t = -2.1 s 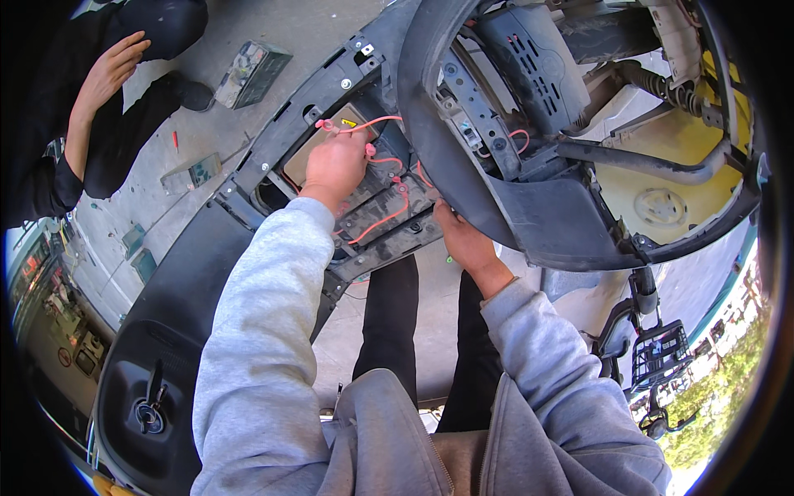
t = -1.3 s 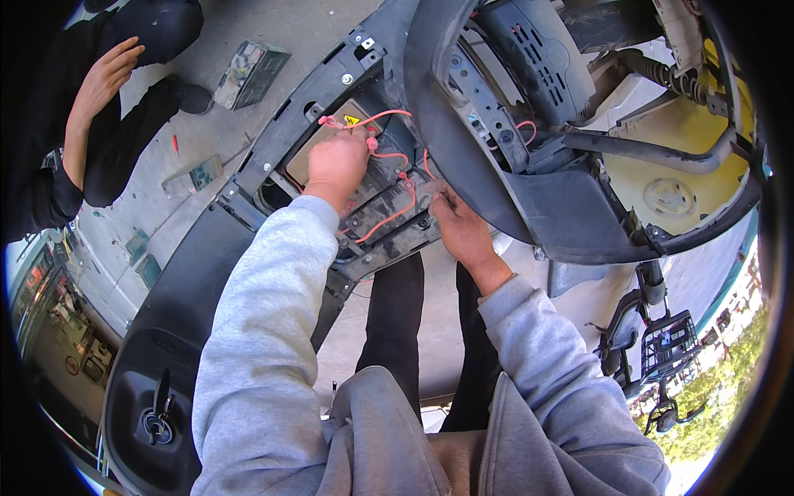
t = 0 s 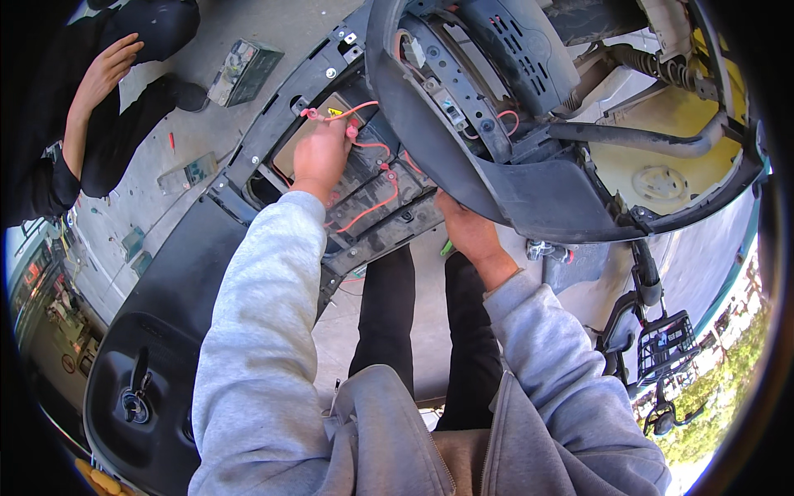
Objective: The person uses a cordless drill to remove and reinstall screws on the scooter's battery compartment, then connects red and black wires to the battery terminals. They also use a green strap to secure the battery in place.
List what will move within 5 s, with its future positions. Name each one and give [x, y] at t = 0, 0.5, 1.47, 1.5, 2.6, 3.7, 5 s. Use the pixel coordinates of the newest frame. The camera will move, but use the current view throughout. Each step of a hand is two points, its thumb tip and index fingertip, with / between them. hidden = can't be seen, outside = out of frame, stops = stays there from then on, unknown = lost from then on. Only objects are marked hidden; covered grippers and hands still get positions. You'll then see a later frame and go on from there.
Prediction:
long red wire with terminal cap: [355, 108] [371, 104] [371, 111] [370, 111] [376, 111] [385, 106] [342, 130]
left hand: [348, 135]/[338, 128] [314, 129]/[318, 116] [309, 123]/[326, 117] [307, 124]/[326, 119] [304, 144]/[322, 137] [307, 137]/[329, 130] [319, 129]/[323, 124]
right hand: [441, 190]/[441, 184] [379, 150]/[368, 136] [330, 139]/[319, 123] [328, 139]/[317, 124] [324, 153]/[326, 149] [326, 147]/[330, 138] [458, 251]/[456, 241]

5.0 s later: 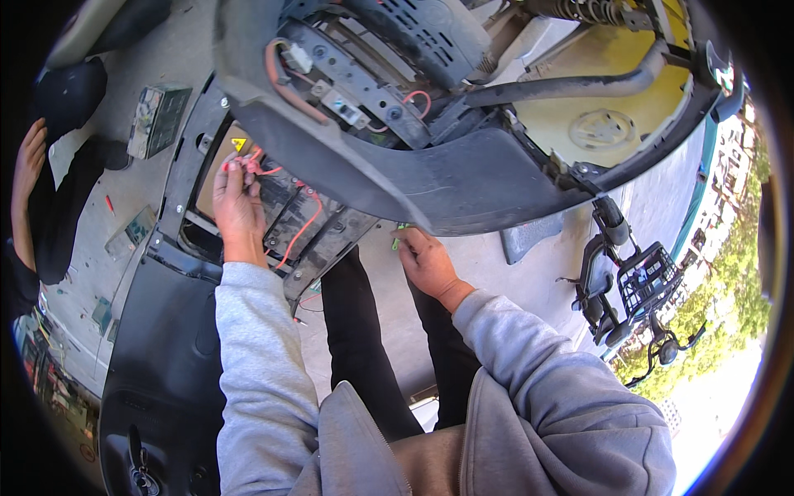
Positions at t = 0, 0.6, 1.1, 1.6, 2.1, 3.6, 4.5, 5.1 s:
silver and black cordless drill: [501, 220] [501, 220] [494, 217] [508, 275] [445, 307] [222, 248] [246, 239] [242, 255]
long red wire with terminal cap: [254, 155] [204, 159] [169, 154] [212, 142] [266, 132] [295, 115] [291, 127] [293, 128]
left hand: [231, 161]/[235, 154] [168, 169]/[172, 163] [151, 173]/[158, 167] [207, 158]/[205, 154] [235, 161]/[237, 155] [259, 161]/[258, 151] [262, 155]/[264, 152] [268, 160]/[267, 160]
right hand: [402, 247]/[398, 237] [508, 230]/[507, 227] [496, 220]/[493, 209] [498, 293]/[500, 264] [447, 314]/[453, 279] [316, 274]/[305, 214] [313, 276]/[320, 220] [328, 283]/[318, 224]

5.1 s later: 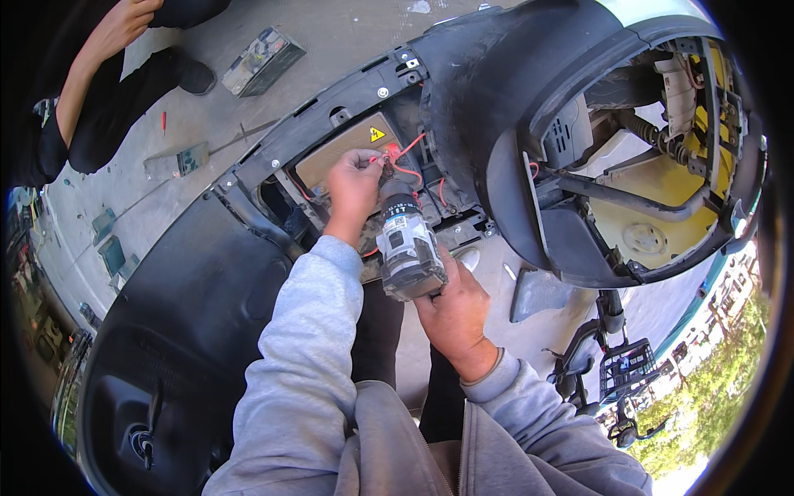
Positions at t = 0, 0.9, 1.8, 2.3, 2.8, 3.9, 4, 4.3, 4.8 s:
silver and black cordless drill: [407, 246] [389, 228] [381, 225] [377, 225] [449, 316] [506, 300] [502, 293] [500, 278] [498, 289]
left hand: [381, 158]/[378, 158] [386, 153]/[382, 152] [379, 152]/[375, 153] [372, 156]/[373, 153] [377, 154]/[375, 153] [327, 135]/[330, 138] [316, 131]/[320, 133] [315, 133]/[321, 137] [361, 147]/[360, 152]
right hand: [418, 290]/[437, 238] [411, 271]/[433, 241] [410, 262]/[430, 238] [406, 257]/[428, 240] [460, 344]/[466, 319] [506, 320]/[512, 314] [501, 315]/[507, 305] [486, 294]/[503, 281] [506, 308]/[509, 299]

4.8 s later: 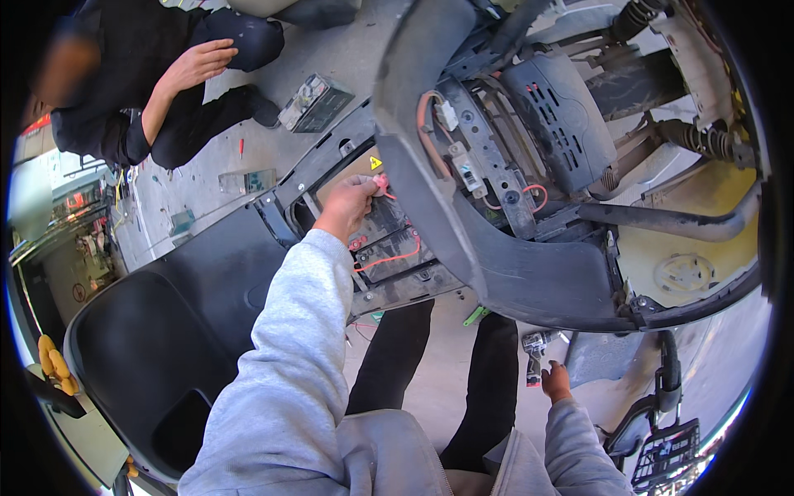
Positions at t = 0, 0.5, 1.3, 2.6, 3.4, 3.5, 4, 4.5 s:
brown battery with yellow warning sticker: [347, 176] [347, 176] [347, 176] [366, 187] [380, 168] [393, 161] [398, 161] [399, 159]
left hand: [378, 178]/[377, 182] [400, 181]/[397, 191] [400, 187]/[394, 194] [354, 202]/[343, 217] [377, 193]/[368, 198] [393, 184]/[382, 192] [368, 159]/[390, 195] [376, 159]/[390, 191]
right hand: [543, 371]/[549, 361] [717, 280]/[718, 253] [700, 215]/[696, 219] [705, 220]/[700, 229] [706, 225]/[699, 235] [705, 227]/[699, 238] [701, 229]/[694, 235] [698, 228]/[693, 234]

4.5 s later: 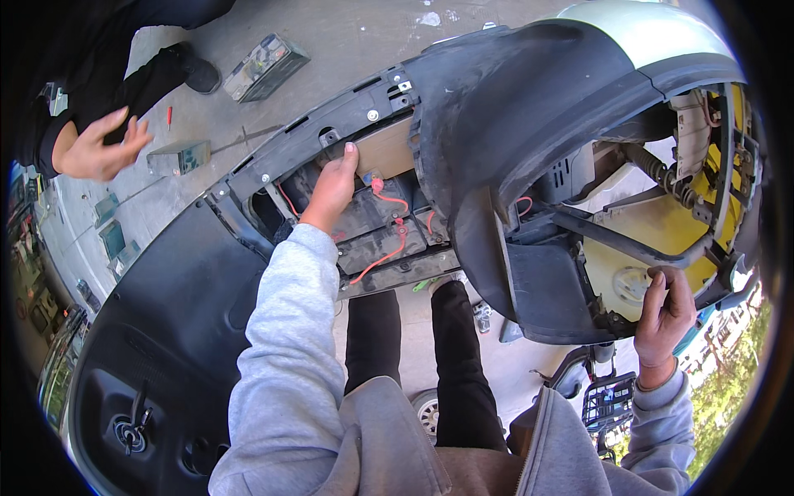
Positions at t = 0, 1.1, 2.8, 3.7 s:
left hand: [349, 144]/[357, 174] [356, 183]/[353, 187] [376, 381]/[389, 368] [365, 361]/[372, 355]
right hand: [661, 276]/[655, 276] [667, 271]/[659, 271] [660, 242]/[660, 228] [473, 321]/[485, 311]

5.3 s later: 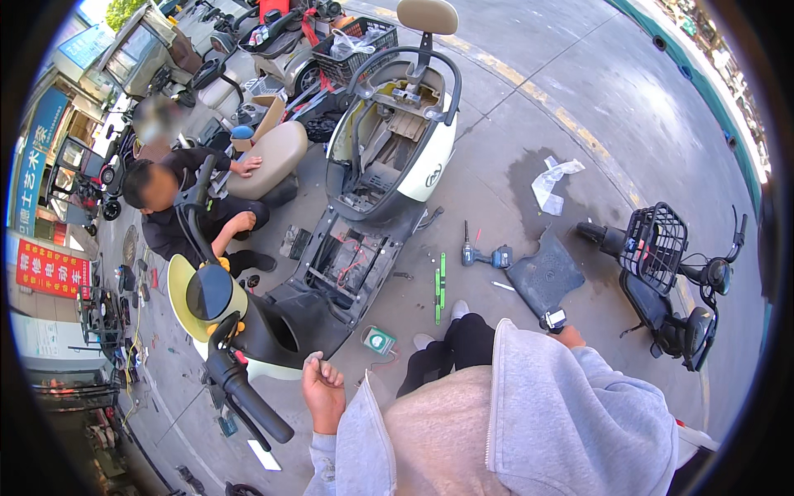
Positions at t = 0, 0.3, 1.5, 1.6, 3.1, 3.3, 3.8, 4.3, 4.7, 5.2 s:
silver and black cordless drill: [553, 321] [517, 304] [381, 239] [379, 240] [334, 242] [337, 229] [339, 235] [351, 240] [359, 246] [359, 245]
left hand: [314, 357]/[321, 353] [316, 363]/[323, 358] [338, 267]/[341, 264] [336, 263]/[338, 260] [350, 246]/[347, 243] [351, 247]/[345, 243] [351, 245]/[347, 239] [346, 242]/[345, 243] [346, 252]/[346, 249] [341, 259]/[343, 255]
right hand: [549, 336]/[559, 334] [553, 320]/[564, 316] [396, 258]/[405, 252] [394, 258]/[402, 252] [345, 258]/[354, 247] [338, 248]/[343, 250] [345, 257]/[347, 256] [352, 260]/[355, 259] [360, 267]/[361, 262] [361, 266]/[363, 259]

